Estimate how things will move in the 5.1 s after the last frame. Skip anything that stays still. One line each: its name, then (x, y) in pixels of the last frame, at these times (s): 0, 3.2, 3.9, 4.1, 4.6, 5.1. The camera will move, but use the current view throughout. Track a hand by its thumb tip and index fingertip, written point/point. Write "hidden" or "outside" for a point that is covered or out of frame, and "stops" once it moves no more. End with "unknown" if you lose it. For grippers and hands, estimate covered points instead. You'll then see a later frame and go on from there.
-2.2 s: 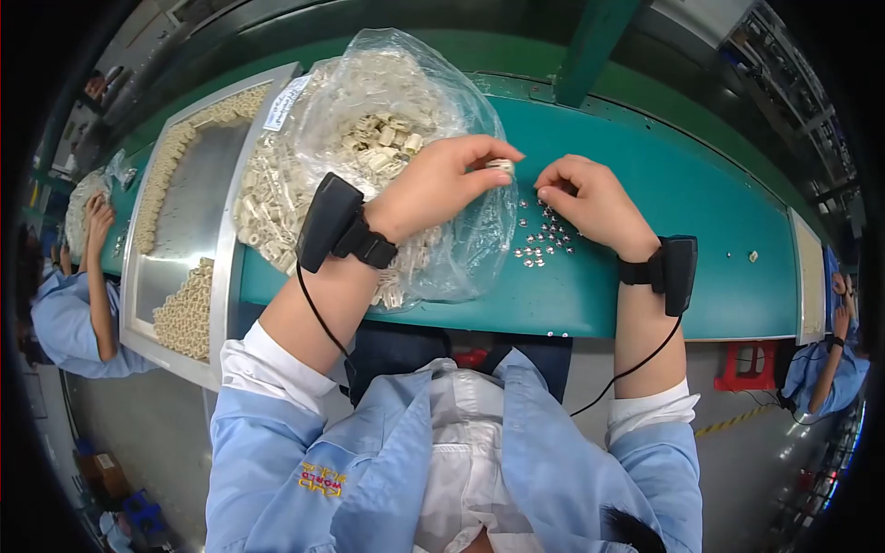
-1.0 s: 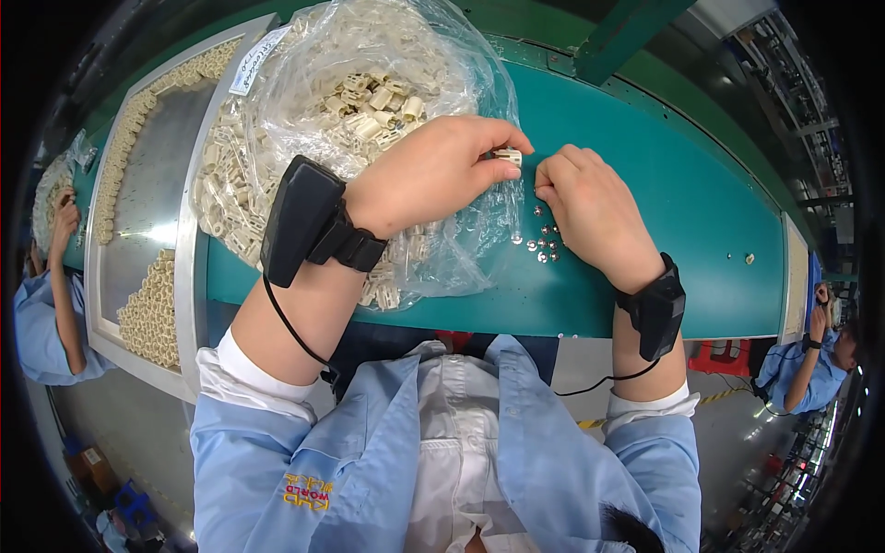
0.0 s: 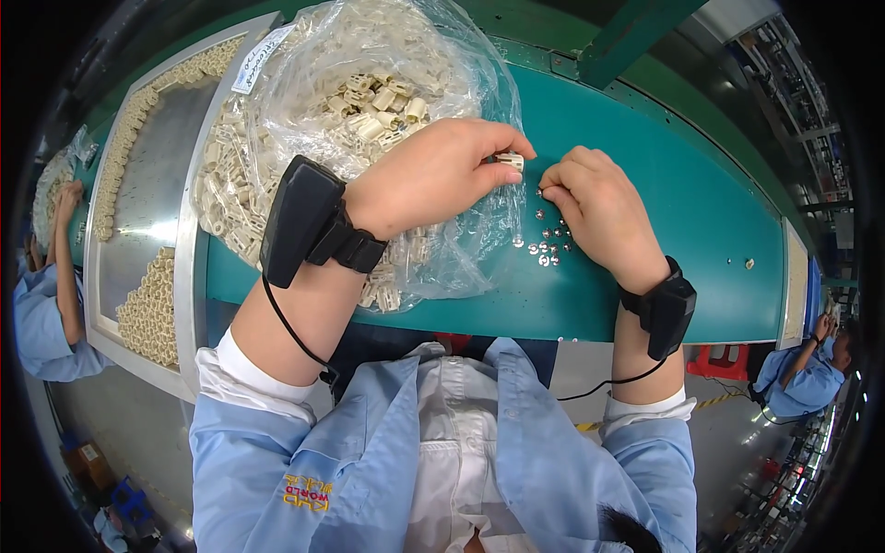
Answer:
small silver metal disc: hidden hidden hidden (548, 252) (534, 292) (530, 293)
right hand: (557, 188)/(561, 183) (558, 203)/(563, 194) (552, 297)/(556, 266) (547, 294)/(556, 261) (519, 349)/(534, 310) (534, 323)/(541, 295)

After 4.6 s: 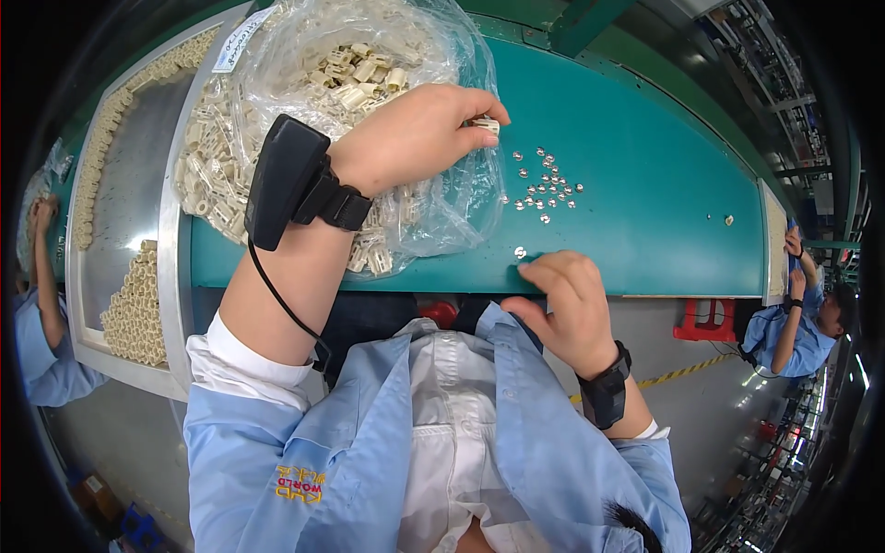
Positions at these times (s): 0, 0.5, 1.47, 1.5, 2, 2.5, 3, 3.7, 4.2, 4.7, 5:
cream plastic socket housing: (485, 126) (482, 127) (483, 128) (484, 128) (484, 129) (483, 128) (484, 89) (485, 91) (490, 106) (495, 105) (495, 118)
small silver metal disc: (520, 252) (516, 252) (523, 266) (523, 267) (526, 274) hidden hidden (516, 110) (518, 103) (519, 96) hidden
left hand: (494, 138)/(496, 119) (490, 138)/(492, 120) (492, 140)/(495, 121) (492, 140)/(494, 121) (489, 140)/(494, 121) (486, 140)/(496, 119) (493, 102)/(497, 85) (495, 103)/(495, 80) (497, 125)/(497, 90) (493, 130)/(499, 91) (487, 136)/(501, 98)
right hand: (510, 310)/(522, 269) (522, 283)/(528, 254) (534, 281)/(536, 271) (533, 283)/(535, 272) (530, 305)/(531, 264) (541, 298)/(541, 288) (542, 117)/(529, 104) (533, 109)/(518, 100) (533, 109)/(521, 97) (534, 106)/(522, 97) (518, 114)/(512, 110)

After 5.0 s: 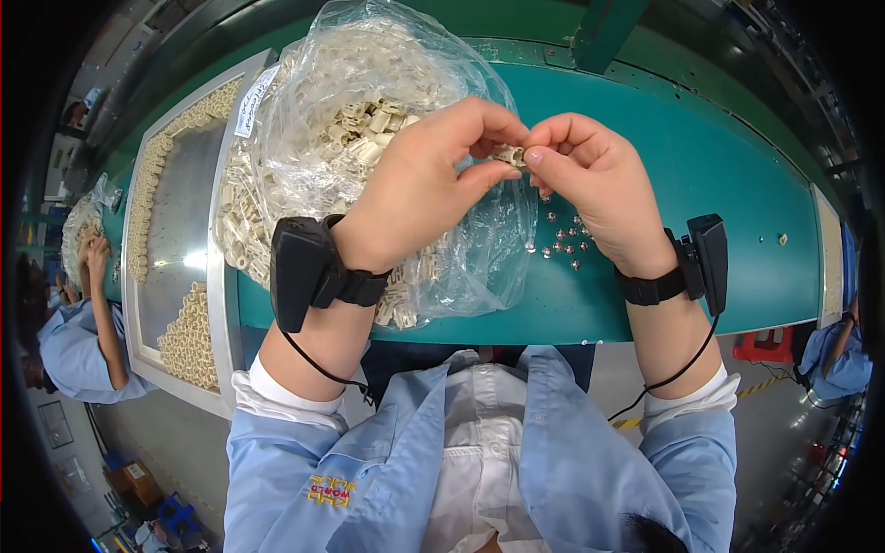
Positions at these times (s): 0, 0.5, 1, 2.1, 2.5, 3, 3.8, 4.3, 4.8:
cream plastic socket housing: (510, 156) (510, 170) (516, 147) (393, 269) (222, 244) hidden hidden hidden hidden
left hand: (506, 175)/(514, 133) (500, 178)/(520, 154) (516, 168)/(517, 131) (392, 275)/(353, 213) (236, 247)/(220, 229) (187, 282)/(180, 278) (191, 259)/(192, 250) (468, 181)/(465, 165) (533, 141)/(533, 130)
right hand: (532, 150)/(528, 144) (521, 174)/(526, 161) (553, 140)/(546, 134) (541, 133)/(543, 133) (541, 144)/(542, 143) (530, 152)/(533, 152) (539, 140)/(541, 137) (620, 125)/(617, 127) (606, 132)/(606, 134)

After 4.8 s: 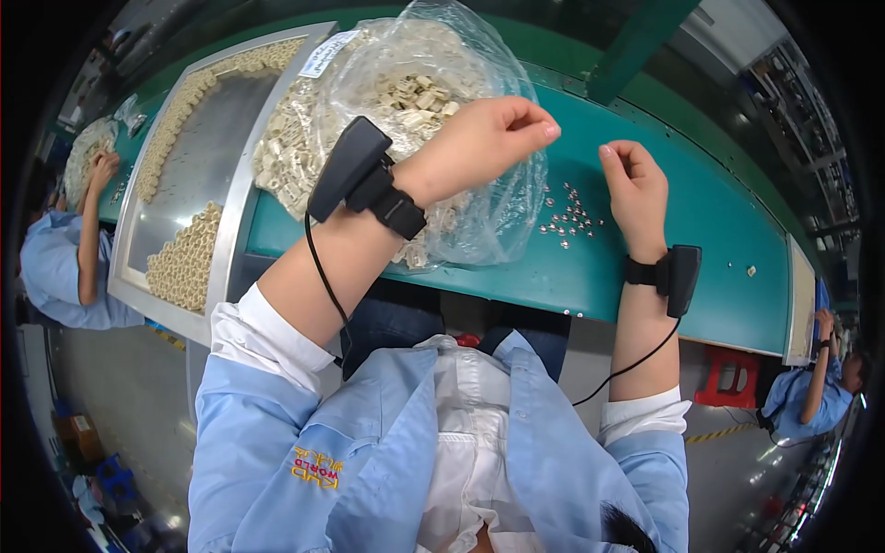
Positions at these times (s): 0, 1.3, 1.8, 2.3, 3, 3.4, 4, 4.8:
cream plastic socket housing: hidden (509, 132) (515, 136) (521, 140) (536, 125) (541, 139) (547, 139) (531, 96)
left hand: (549, 136)/(548, 132) (516, 119)/(514, 128) (523, 123)/(521, 135) (527, 127)/(525, 137) (529, 114)/(545, 126) (537, 129)/(546, 132) (546, 130)/(549, 128) (518, 94)/(528, 89)
right hand: (605, 149)/(605, 153) (588, 198)/(592, 192) (586, 190)/(594, 195) (590, 194)/(596, 194) (565, 131)/(557, 141) (557, 137)/(551, 146) (554, 144)/(549, 152) (584, 134)/(578, 135)

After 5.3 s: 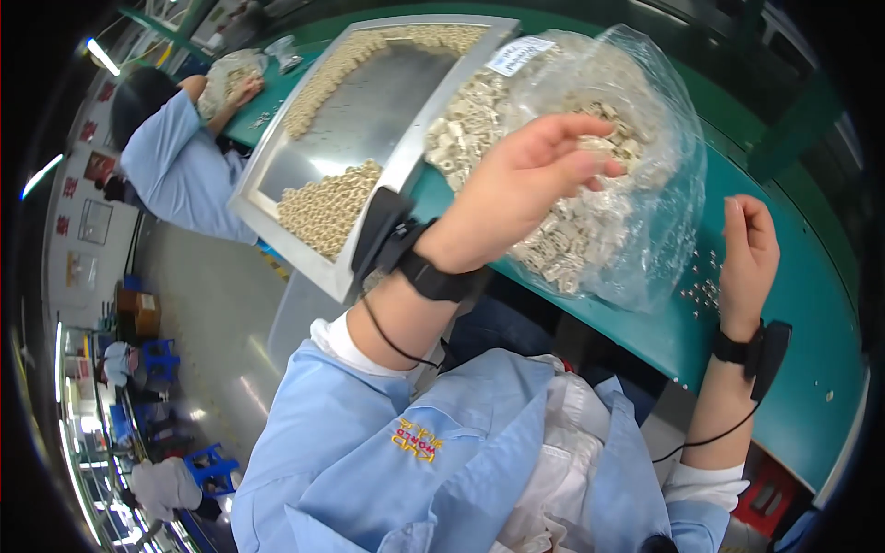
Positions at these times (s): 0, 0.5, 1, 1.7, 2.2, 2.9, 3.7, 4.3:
cream plastic socket housing: hidden hidden hidden hidden (710, 211) (686, 217) stops
left hand: (591, 156)/(606, 126) (330, 155)/(328, 150) (331, 163)/(327, 163) (617, 163)/(610, 152) (712, 225)/(715, 212) (691, 224)/(690, 214) (696, 227)/(694, 217) (698, 227)/(695, 217)
right hand: (731, 204)/(728, 202) (716, 215)/(713, 214) (716, 216)/(713, 216) (742, 196)/(738, 199) (713, 253)/(717, 251) (706, 262)/(710, 260) stops

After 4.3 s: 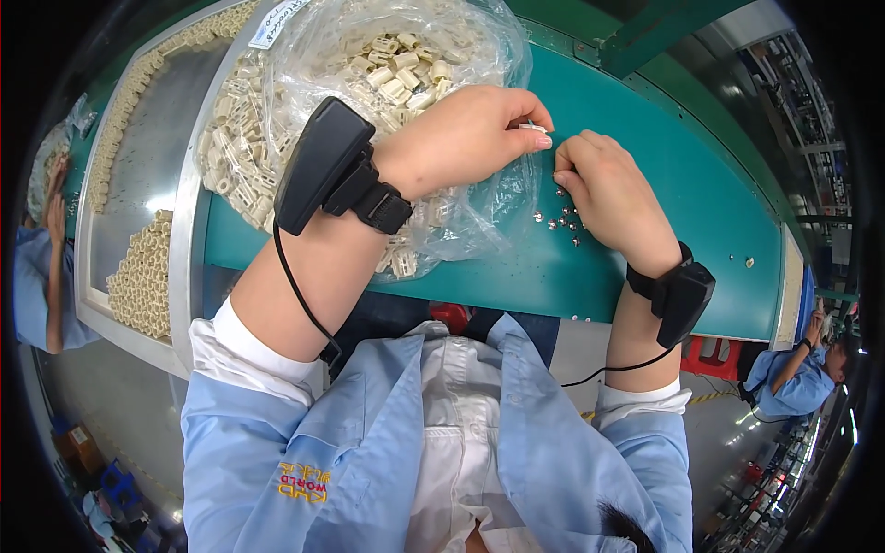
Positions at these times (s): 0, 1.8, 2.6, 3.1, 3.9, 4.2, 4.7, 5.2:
cream plastic socket housing: (532, 129) hidden (551, 123) (551, 132) (571, 139) (525, 66) hidden hidden
right hand: (567, 174)/(571, 169) (575, 203)/(573, 188) (580, 116)/(570, 123) (579, 128)/(564, 131) (618, 142)/(591, 140) (607, 106)/(582, 114) (588, 117)/(573, 129) (571, 123)/(561, 133)

